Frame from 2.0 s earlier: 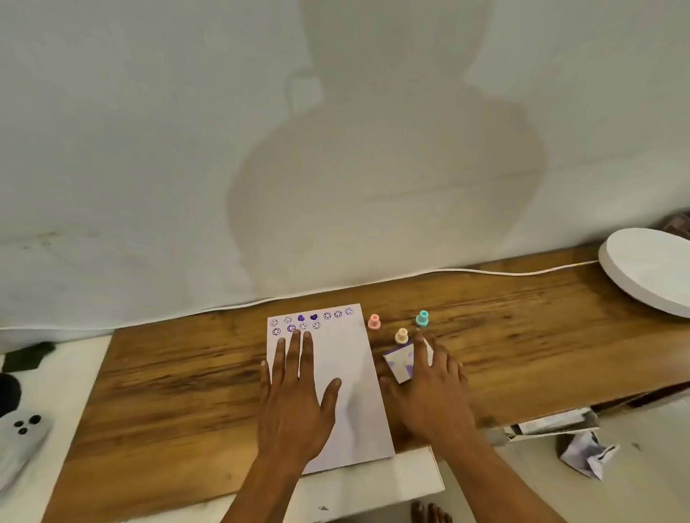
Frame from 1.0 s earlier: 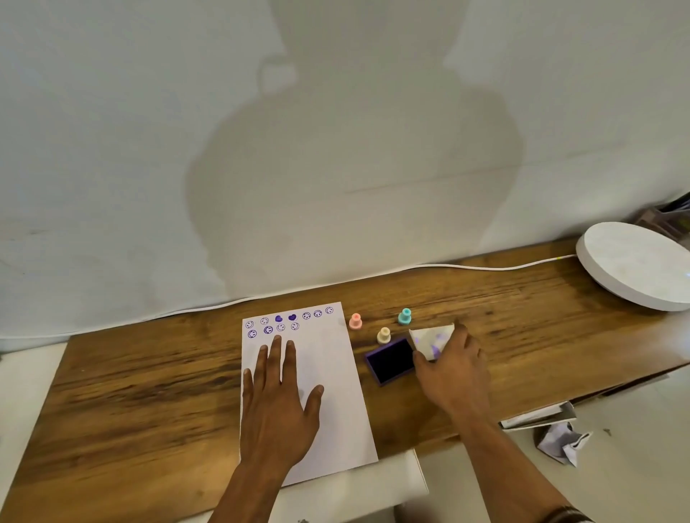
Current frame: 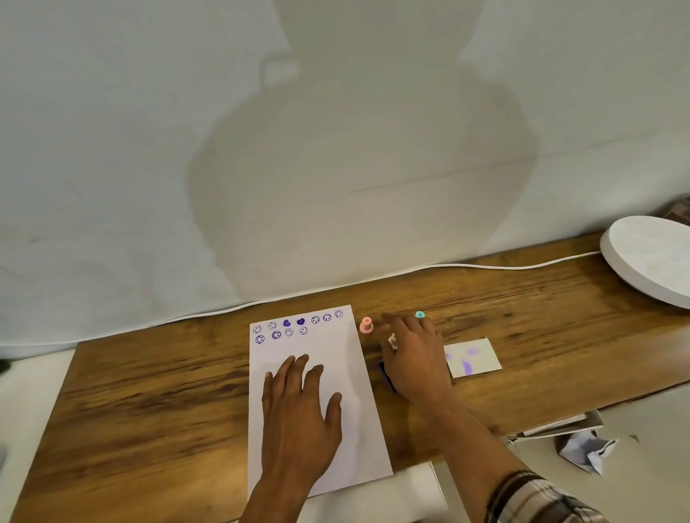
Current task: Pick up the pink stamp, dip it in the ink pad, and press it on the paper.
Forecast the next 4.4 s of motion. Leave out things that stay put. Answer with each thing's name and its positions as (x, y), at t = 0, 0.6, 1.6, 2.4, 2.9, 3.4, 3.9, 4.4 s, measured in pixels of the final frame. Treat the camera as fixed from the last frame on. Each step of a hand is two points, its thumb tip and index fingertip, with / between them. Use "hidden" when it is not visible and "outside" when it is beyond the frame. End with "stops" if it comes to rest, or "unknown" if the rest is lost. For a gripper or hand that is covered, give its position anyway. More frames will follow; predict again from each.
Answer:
pink stamp: (367, 324) (347, 348) (404, 364) (401, 368) (360, 343) (312, 326) stops
small pink stamp cap: hidden (338, 351) (309, 380) (303, 380) (298, 383) (294, 392) stops
left hand: (341, 391)/(320, 361) (344, 377)/(324, 343) (319, 389)/(311, 368) (310, 389)/(305, 370) (303, 392)/(297, 372) (298, 401)/(294, 382) stops
right hand: (380, 341)/(386, 317) (342, 352)/(347, 340) (405, 366)/(405, 350) (401, 382)/(405, 353) (352, 346)/(359, 334) (318, 331)/(315, 318) stops

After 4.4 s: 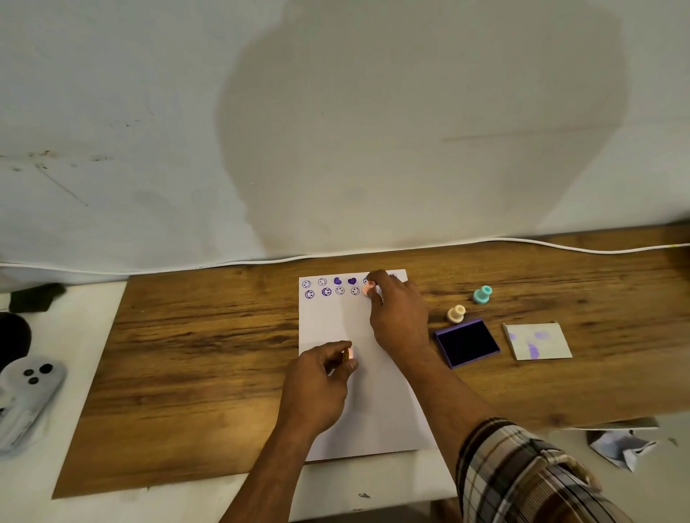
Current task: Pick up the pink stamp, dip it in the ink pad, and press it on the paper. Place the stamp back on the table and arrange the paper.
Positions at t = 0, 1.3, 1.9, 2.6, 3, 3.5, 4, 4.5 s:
pink stamp: (369, 287) (400, 334) (392, 342) (431, 295) stops
small pink stamp cap: (350, 353) (384, 337) (381, 345) hidden hidden hidden hidden hidden
ink-stained white pad cover: (537, 341) (537, 341) (537, 341) (537, 341) (532, 338) (526, 335) (524, 340) (487, 327)
purple ink pad: (466, 342) (466, 342) (466, 342) (466, 342) (466, 342) (466, 342) (501, 338) (503, 327)
left hand: (355, 360)/(350, 341) (389, 350)/(382, 332) (385, 349)/(383, 340) (384, 362)/(374, 335) (372, 355)/(363, 332) (365, 354)/(358, 331) (361, 355)/(354, 327) (357, 353)/(349, 326)
right hand: (374, 292)/(373, 278) (400, 339)/(408, 320) (393, 340)/(398, 328) (435, 301)/(434, 284) (507, 310)/(558, 285) (501, 337)/(558, 311) (503, 355)/(528, 321) (460, 334)/(509, 307)

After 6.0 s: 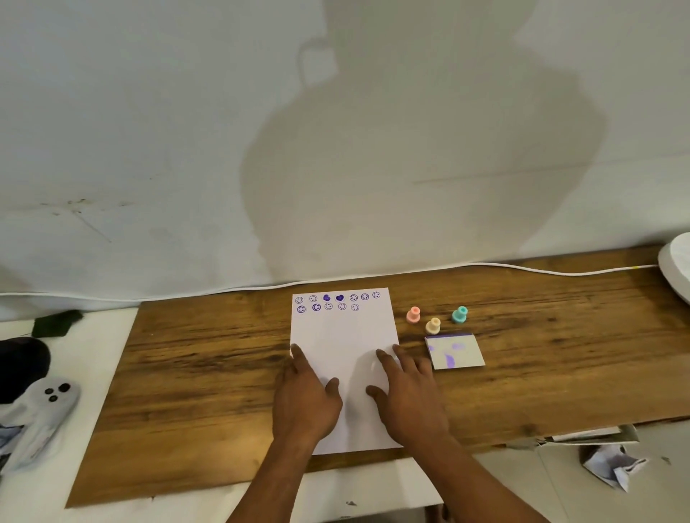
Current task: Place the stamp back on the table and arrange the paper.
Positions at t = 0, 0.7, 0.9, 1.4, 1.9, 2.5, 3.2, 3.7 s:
white stamped paper sheet: (348, 368) (338, 353) (333, 338) (331, 332) (329, 331) stops
left hand: (335, 376)/(291, 348) (306, 357)/(301, 346) (298, 353)/(296, 341) (292, 348)/(288, 332) stops
right hand: (367, 382)/(381, 344) (372, 365)/(395, 335) (388, 345)/(398, 330) (395, 342)/(396, 336) stops

